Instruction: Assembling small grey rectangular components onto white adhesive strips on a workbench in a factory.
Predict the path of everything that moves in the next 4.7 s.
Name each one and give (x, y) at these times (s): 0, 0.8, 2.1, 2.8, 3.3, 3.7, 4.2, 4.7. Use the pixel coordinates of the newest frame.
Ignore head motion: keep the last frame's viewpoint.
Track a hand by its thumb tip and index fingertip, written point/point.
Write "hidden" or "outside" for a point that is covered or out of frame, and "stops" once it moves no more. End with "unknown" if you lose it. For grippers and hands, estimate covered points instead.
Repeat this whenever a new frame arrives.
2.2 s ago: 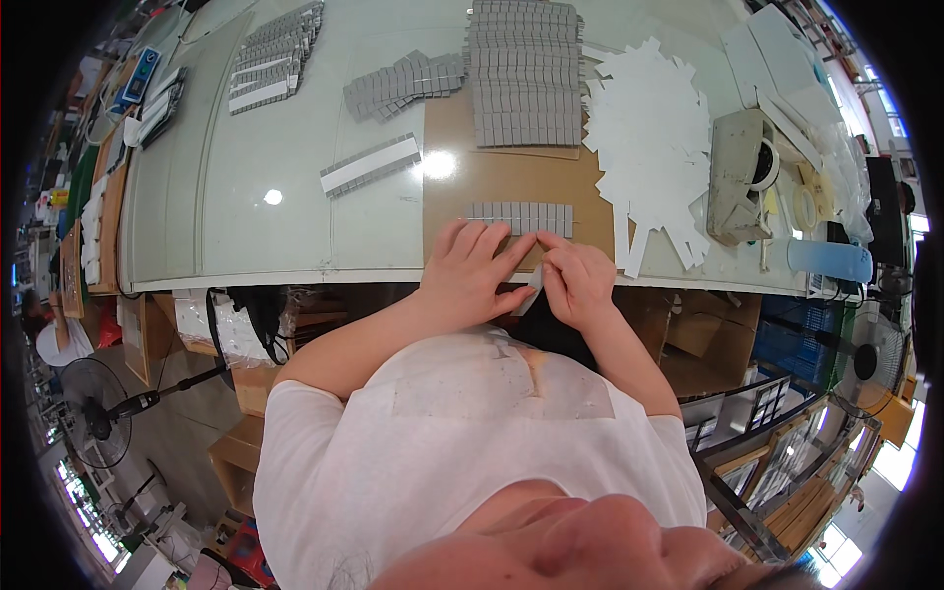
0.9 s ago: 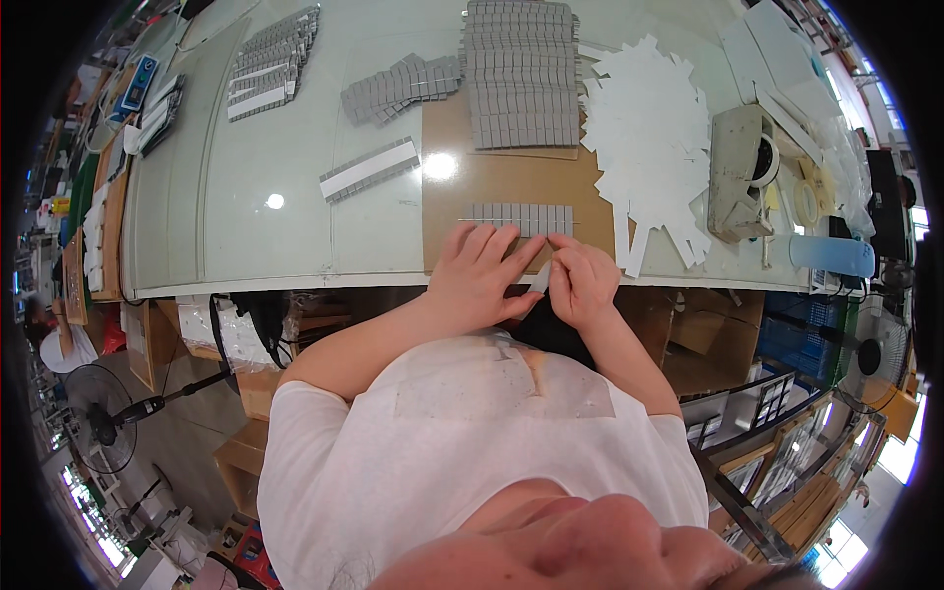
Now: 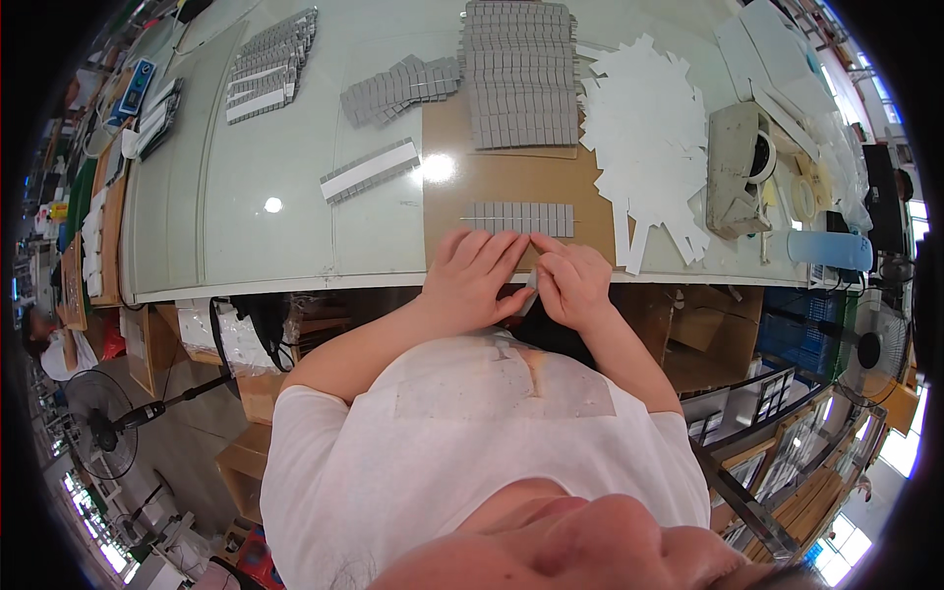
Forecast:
white paper strip: (529, 292) (534, 280) (530, 283) (510, 294) (513, 299) (526, 288) (522, 217) (517, 217)
left hand: (522, 290)/(521, 241) (526, 292)/(531, 242) (478, 280)/(477, 240) (483, 280)/(481, 240) unknown
right hand: (542, 268)/(543, 262) (547, 261)/(547, 257) (557, 276)/(557, 269) (506, 261)/(503, 256) (505, 262)/(505, 257) (570, 254)/(564, 242) (574, 207)/(571, 199) (569, 208)/(567, 202)

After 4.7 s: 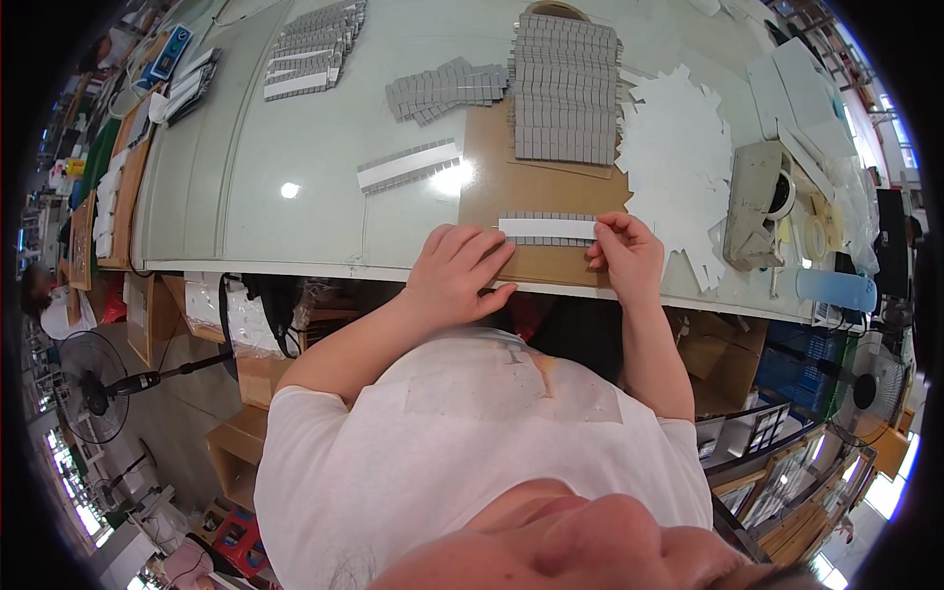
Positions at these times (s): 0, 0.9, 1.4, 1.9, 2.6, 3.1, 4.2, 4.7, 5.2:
white paper strip: (547, 229) (541, 284) (553, 227) stops
left hand: (503, 284)/(511, 250) (499, 271)/(505, 253) (503, 273)/(508, 248) (506, 274)/(507, 246) (503, 276)/(504, 246) (512, 282)/(516, 249) (562, 307)/(578, 248) (532, 292)/(543, 248) (526, 271)/(536, 239)
right hand: (597, 226)/(595, 220) (592, 272)/(588, 267) (604, 224)/(601, 218) (597, 225)/(596, 221) (615, 238)/(613, 228) (630, 266)/(639, 246) (585, 266)/(591, 236) (658, 257)/(664, 247) (707, 283)/(711, 276)

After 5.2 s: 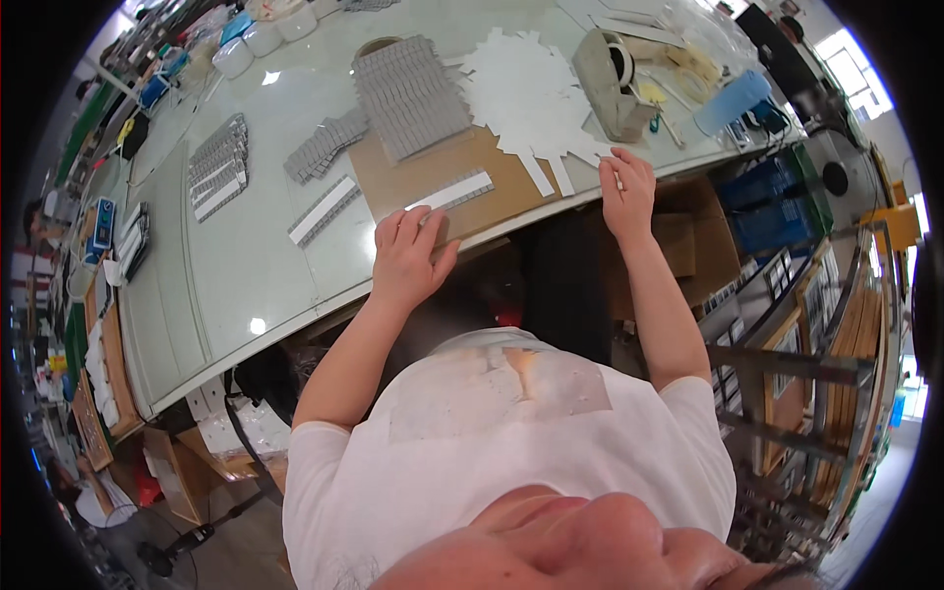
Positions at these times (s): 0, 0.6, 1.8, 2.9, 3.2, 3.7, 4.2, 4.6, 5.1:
left hand: (451, 246)/(441, 216) (447, 231)/(434, 208) (457, 255)/(455, 235) (427, 239)/(425, 228) (423, 245)/(421, 234) (426, 245)/(425, 235) (477, 258)/(469, 248) (452, 249)/(446, 254) (448, 213)/(439, 208)
right hand: (602, 167)/(603, 160) (622, 201)/(633, 198) (609, 214)/(609, 208) (613, 113)/(637, 111) (619, 109)/(626, 115) (658, 104)/(654, 108) (540, 238)/(549, 235) (484, 237)/(476, 230) (485, 199)/(492, 201)

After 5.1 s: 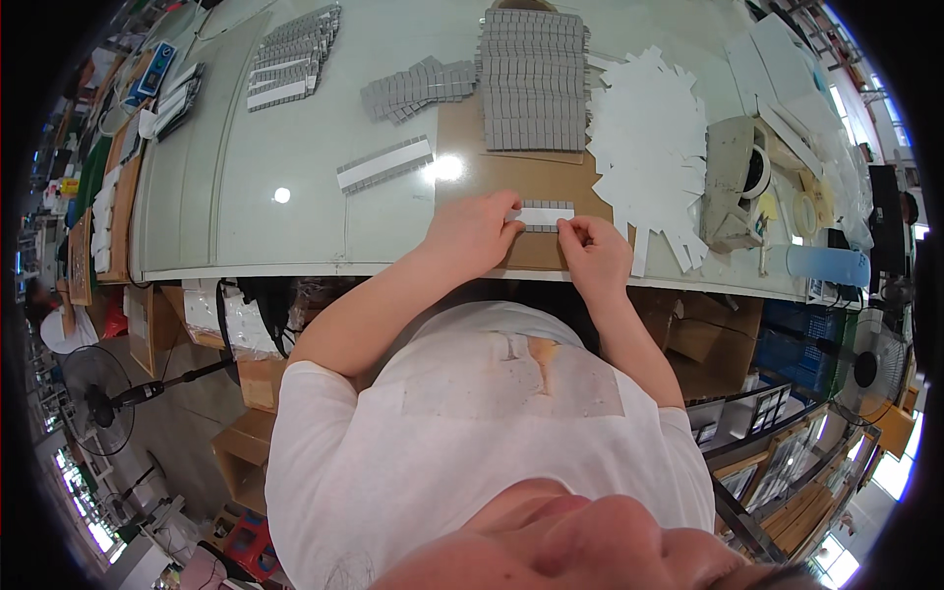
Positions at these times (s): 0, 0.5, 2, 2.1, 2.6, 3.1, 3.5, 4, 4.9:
grey segmented component strip: (528, 215) (528, 215) (528, 215) (528, 215) (528, 215) (528, 215) (528, 215) (533, 208) (379, 161)
white paper strip: (528, 215) (528, 215) (528, 215) (528, 215) (528, 215) (528, 215) (528, 215) (533, 208) (379, 162)
left hand: (519, 225)/(512, 213) (518, 226)/(501, 218) (487, 272)/(490, 241) (491, 272)/(494, 238) (492, 272)/(494, 234) (491, 273)/(498, 236) (490, 273)/(493, 236) (493, 270)/(497, 234) (360, 178)/(373, 194)
right hand: (562, 226)/(568, 230) (540, 249)/(548, 220) (765, 223)/(769, 220) (765, 236)/(772, 232) (648, 270)/(650, 267) (526, 245)/(504, 228) (521, 247)/(503, 232) (543, 250)/(554, 215) (594, 145)/(593, 137)

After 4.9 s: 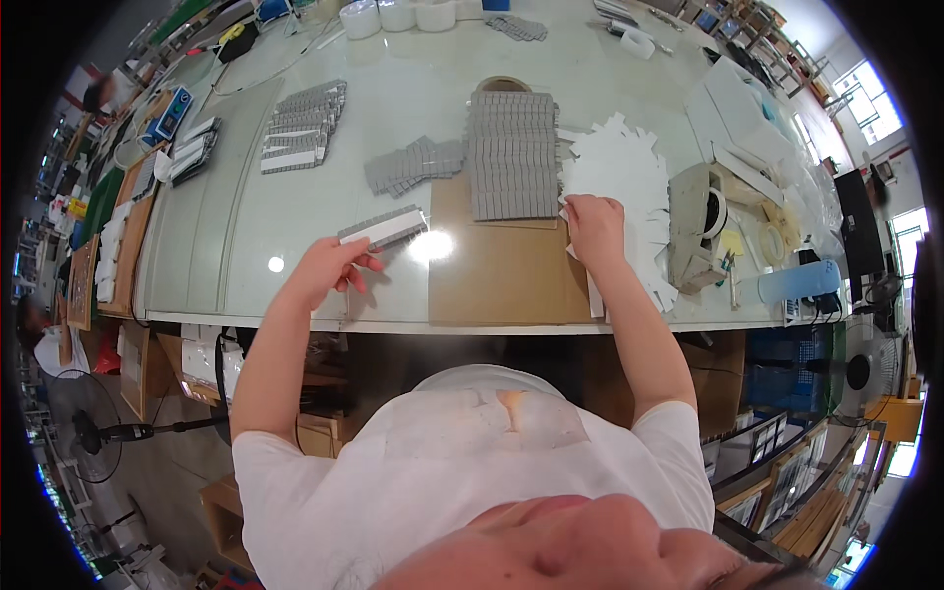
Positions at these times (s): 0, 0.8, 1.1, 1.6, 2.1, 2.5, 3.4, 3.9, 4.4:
grey segmented component strip: (516, 211) (516, 211) (516, 211) (516, 211) (516, 211) (520, 280) stops
white paper strip: hidden hidden (616, 289) (608, 279) (556, 336) (503, 330) (508, 331) (542, 327) (542, 333)
left hand: (364, 244)/(375, 259) (491, 319)/(489, 284) (495, 337)/(496, 286) (483, 330)/(482, 293) (496, 333)/(499, 303) (490, 323)/(496, 299) (498, 327)/(501, 298) (522, 332)/(527, 303) (534, 327)/(535, 296)
right hand: (569, 211)/(567, 204) (593, 283)/(594, 270) (592, 336)/(596, 305) (605, 304)/(605, 287) (604, 311)/(591, 316) (509, 322)/(514, 318) (513, 321)/(519, 316) (555, 315)/(562, 313) (546, 322)/(554, 320)

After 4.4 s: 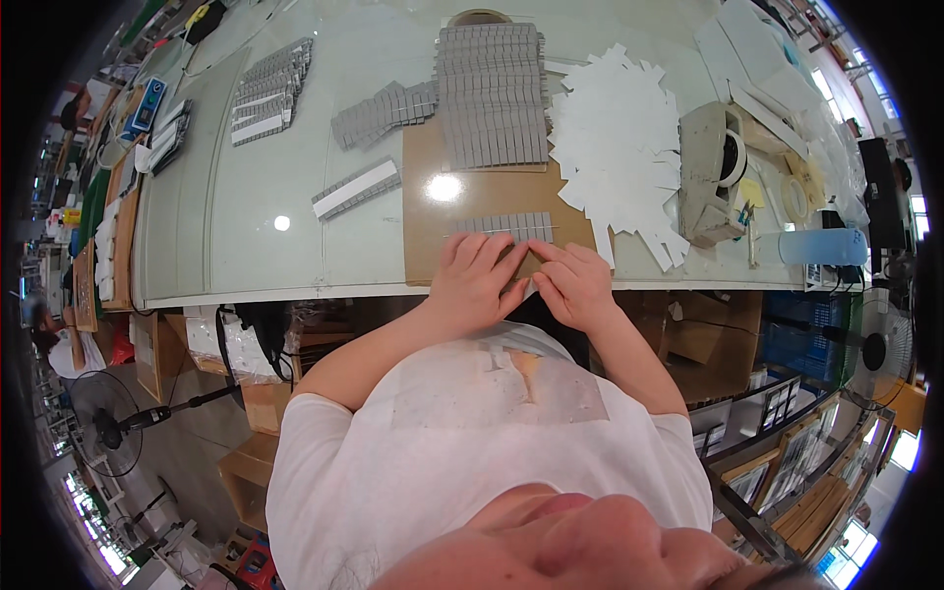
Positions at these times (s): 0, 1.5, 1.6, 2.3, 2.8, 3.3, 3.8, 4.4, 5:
white paper strip: (529, 291) (527, 267) (515, 242) (501, 232) stops
left hand: (523, 282)/(522, 248) (462, 289)/(463, 260) (465, 288)/(466, 258) stops
right hand: (536, 277)/(545, 274) (575, 242)/(570, 226) (567, 227)/(564, 212) (547, 219)/(548, 214) (545, 220)/(547, 214) (701, 235)/(714, 227) (745, 192)/(741, 192) (607, 286)/(613, 281) (482, 278)/(484, 270)

